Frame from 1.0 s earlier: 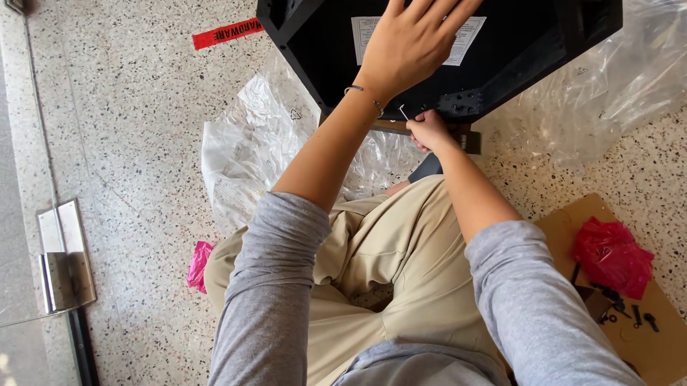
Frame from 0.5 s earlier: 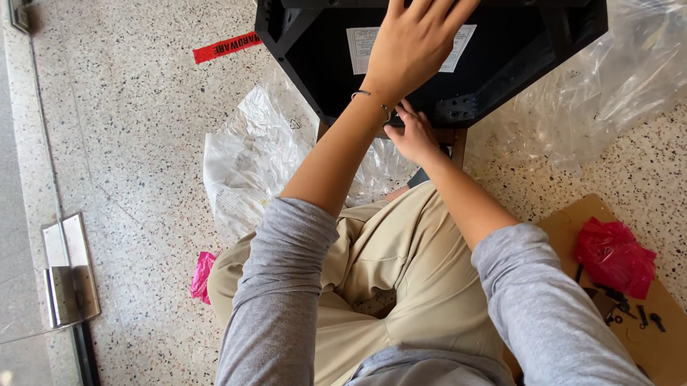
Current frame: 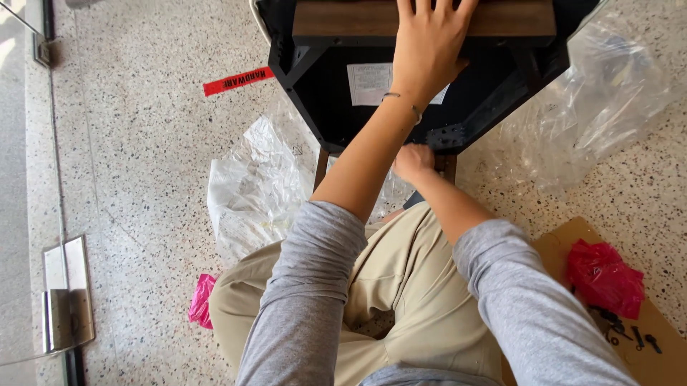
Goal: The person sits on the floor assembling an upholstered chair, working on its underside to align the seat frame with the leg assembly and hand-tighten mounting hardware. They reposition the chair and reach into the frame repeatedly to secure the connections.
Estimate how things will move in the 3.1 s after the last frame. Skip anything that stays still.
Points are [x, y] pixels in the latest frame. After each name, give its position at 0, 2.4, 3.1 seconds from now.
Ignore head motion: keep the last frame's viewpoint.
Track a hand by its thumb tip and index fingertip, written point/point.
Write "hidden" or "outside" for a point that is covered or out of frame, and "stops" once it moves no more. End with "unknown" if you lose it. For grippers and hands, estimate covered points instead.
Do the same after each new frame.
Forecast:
right hand: [396, 155]/[402, 156] [485, 124]/[538, 85] [481, 99]/[499, 77]

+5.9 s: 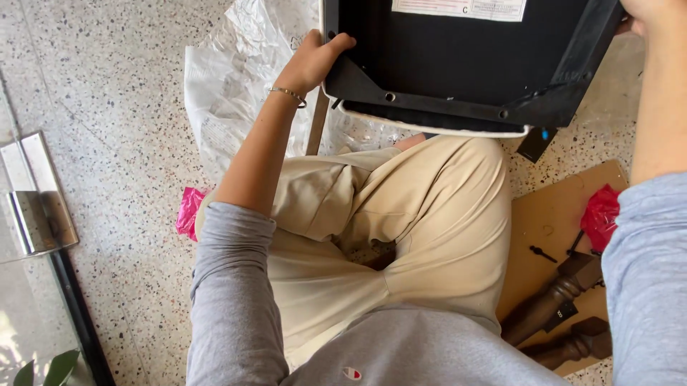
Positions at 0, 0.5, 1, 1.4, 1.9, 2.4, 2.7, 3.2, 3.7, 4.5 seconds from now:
upholstered chair seat with black underside: [467, 54] [454, 67] [431, 70] [428, 66] [436, 71] [446, 69] [436, 66] [430, 69] [428, 67] [422, 44]
left hand: [350, 39]/[329, 47] [338, 66]/[345, 80] [332, 93]/[313, 62] [340, 100]/[329, 69] [374, 109]/[376, 105] [415, 112]/[410, 106] [409, 125]/[408, 131] [403, 127]/[404, 127] [404, 128]/[398, 123] [399, 133]/[396, 142]

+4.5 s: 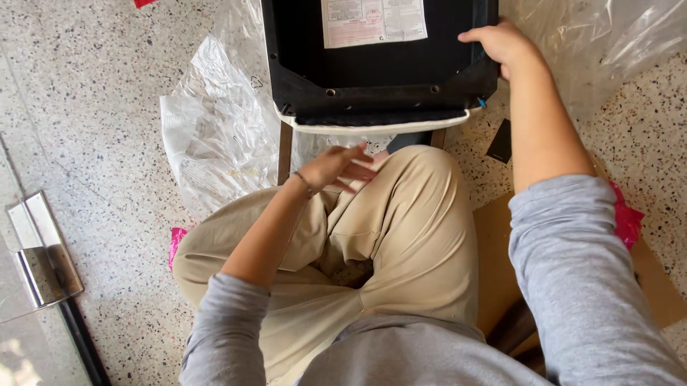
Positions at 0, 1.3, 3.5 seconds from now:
upholstered chair seat with black underside: [381, 59] [386, 7] [396, 28]
left hand: [365, 148]/[367, 156] outside outside
right hand: [480, 28]/[486, 21] [500, 14]/outside [529, 27]/[529, 11]

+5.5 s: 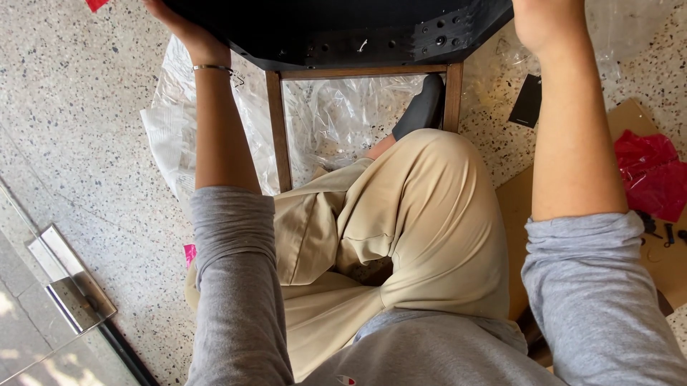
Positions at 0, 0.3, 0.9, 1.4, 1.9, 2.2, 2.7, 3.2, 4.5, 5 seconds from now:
upholstered chair seat with black underside: [349, 26] [342, 25] [340, 12] [330, 10] [330, 8] [325, 10] [346, 7] outside outside outside
left hand: [147, 11]/outside [144, 35]/outside [157, 74]/[167, 28] [160, 84]/[163, 44] [151, 75]/[159, 32] [149, 74]/[140, 39] [126, 56]/[135, 13] [173, 21]/outside [183, 12]/outside unknown
right hand: outside/[518, 5] [519, 8]/[522, 15] [497, 24]/[499, 6] [491, 24]/[496, 10] [484, 21]/[491, 4] [478, 25]/[479, 31] [440, 85]/[448, 89] [298, 54]/[306, 49] [289, 61]/[302, 56] [305, 59]/[315, 51]

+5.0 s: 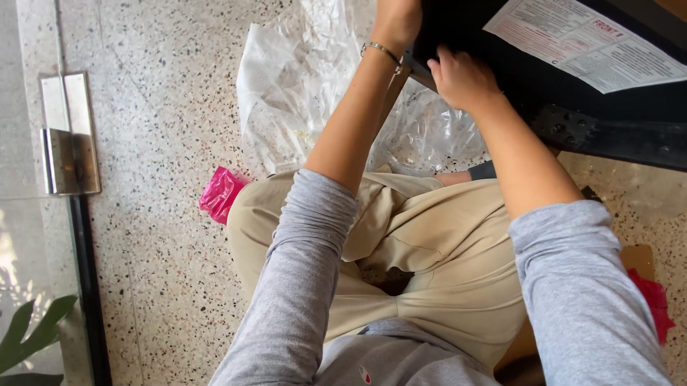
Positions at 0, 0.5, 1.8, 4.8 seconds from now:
upholstered chair seat with black underside: [562, 59] [558, 56] [600, 26] hidden
right hand: [429, 62]/[438, 60] [431, 63]/[432, 51] [420, 61]/[426, 59] [427, 53]/[443, 15]

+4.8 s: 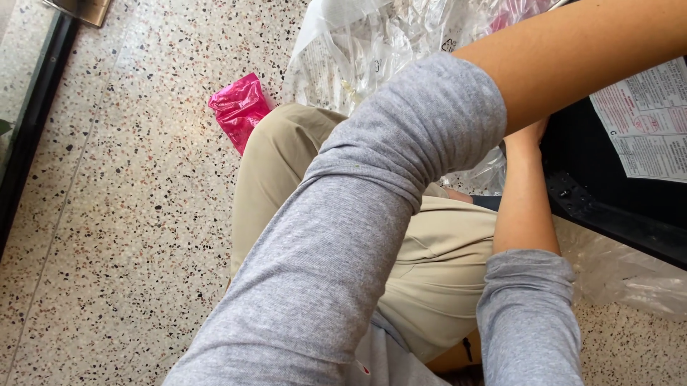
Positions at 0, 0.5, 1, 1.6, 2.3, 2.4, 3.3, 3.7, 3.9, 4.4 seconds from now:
upholstered chair seat with black underside: hidden hidden [644, 135] [601, 145] [606, 142] [614, 137] [627, 143] [603, 130] [584, 133] [587, 156]
right hand: [490, 89]/[517, 67] [499, 94]/[501, 87] [505, 87]/[505, 81] [494, 92]/[496, 85] [497, 92]/[504, 90] [499, 93]/[505, 87] [497, 89]/[500, 88] [494, 87]/[498, 84] [500, 90]/[501, 85] [502, 99]/[499, 102]

